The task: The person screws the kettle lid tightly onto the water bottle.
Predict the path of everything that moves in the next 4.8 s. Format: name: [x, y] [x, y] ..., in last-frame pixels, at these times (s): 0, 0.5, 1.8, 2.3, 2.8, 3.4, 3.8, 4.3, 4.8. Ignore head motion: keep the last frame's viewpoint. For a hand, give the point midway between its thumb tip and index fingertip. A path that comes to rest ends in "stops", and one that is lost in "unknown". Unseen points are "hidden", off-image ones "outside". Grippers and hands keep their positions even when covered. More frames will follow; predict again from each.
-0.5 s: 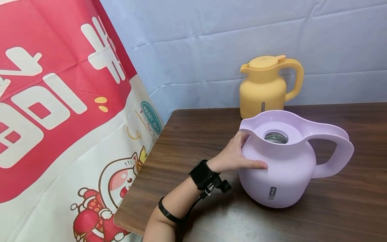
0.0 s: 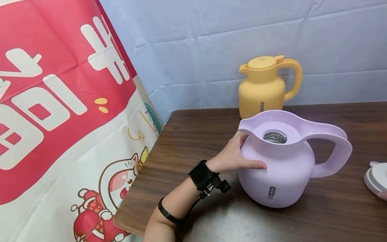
purple and white kettle lid: hidden [356, 185] hidden hidden [317, 91] [276, 120] [273, 123] [275, 124] [275, 125]

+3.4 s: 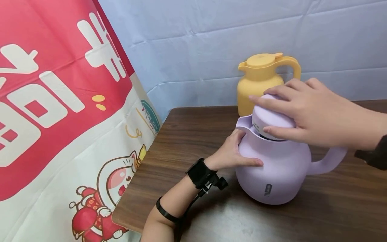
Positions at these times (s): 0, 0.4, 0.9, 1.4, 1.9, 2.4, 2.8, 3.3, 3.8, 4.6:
right hand: [263, 118] [257, 127] [266, 125] [264, 127] [278, 116] [290, 119] [282, 124] [280, 129] [276, 128] [270, 127]

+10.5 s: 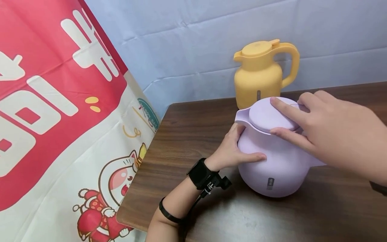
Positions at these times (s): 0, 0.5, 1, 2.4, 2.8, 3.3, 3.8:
purple kettle: [275, 155] [275, 154] [275, 154] [312, 116] [320, 106] [326, 94] hidden
purple and white kettle lid: [276, 114] [276, 115] [277, 114] [319, 74] [329, 63] [335, 51] hidden
left hand: [265, 138] [257, 140] [258, 170] [294, 135] [305, 124] [313, 110] unknown
right hand: [278, 119] [289, 148] [287, 174] [312, 132] [317, 119] [323, 104] unknown

